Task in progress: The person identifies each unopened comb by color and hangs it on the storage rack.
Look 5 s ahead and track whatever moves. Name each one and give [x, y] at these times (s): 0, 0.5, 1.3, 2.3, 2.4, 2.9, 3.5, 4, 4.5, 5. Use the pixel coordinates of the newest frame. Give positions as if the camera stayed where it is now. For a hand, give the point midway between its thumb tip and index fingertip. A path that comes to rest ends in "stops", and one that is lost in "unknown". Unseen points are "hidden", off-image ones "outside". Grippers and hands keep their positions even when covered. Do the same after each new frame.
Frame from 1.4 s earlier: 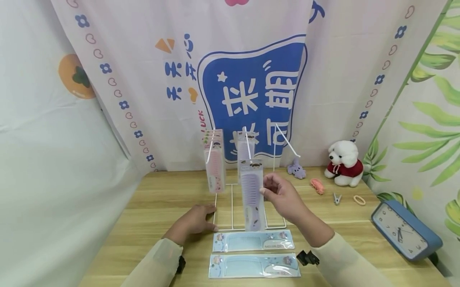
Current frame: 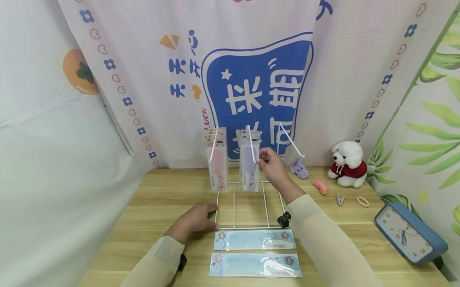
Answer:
blue comb in clear packaging: [255, 265] [255, 265] [255, 265] [256, 267] [256, 267] [258, 269] [256, 257] [271, 212] [298, 191] [300, 189]
right hand: [251, 158] [255, 165] [268, 263] [270, 267] [271, 268] [273, 270] [275, 261] [280, 223] [292, 207] [294, 205]

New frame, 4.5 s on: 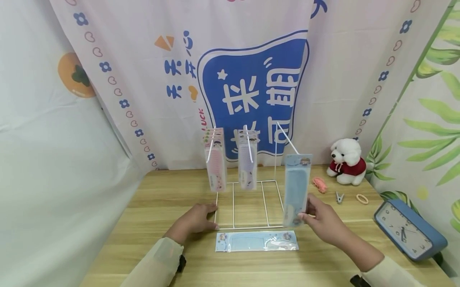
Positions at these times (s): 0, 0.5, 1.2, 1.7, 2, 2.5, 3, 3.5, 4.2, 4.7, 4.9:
blue comb in clear packaging: [296, 190] [298, 188] [285, 167] [282, 161] [280, 157] [277, 155] stops
blue comb in clear packaging: [257, 241] [257, 241] [257, 241] [257, 241] [257, 241] [257, 241] [257, 241] [256, 241] [264, 249] [268, 256] [270, 252]
right hand: [290, 206] [293, 205] [286, 180] [279, 173] [276, 168] [276, 171] [272, 207] [271, 238] [279, 250] [283, 254] [284, 246]

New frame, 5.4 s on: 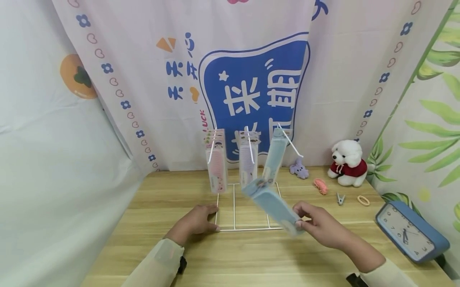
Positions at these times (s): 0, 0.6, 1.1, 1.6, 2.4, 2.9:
blue comb in clear packaging: [274, 206] [299, 188] [301, 190] [299, 187] [284, 165] [283, 162]
right hand: [288, 220] [296, 209] [298, 209] [296, 206] [281, 181] [280, 179]

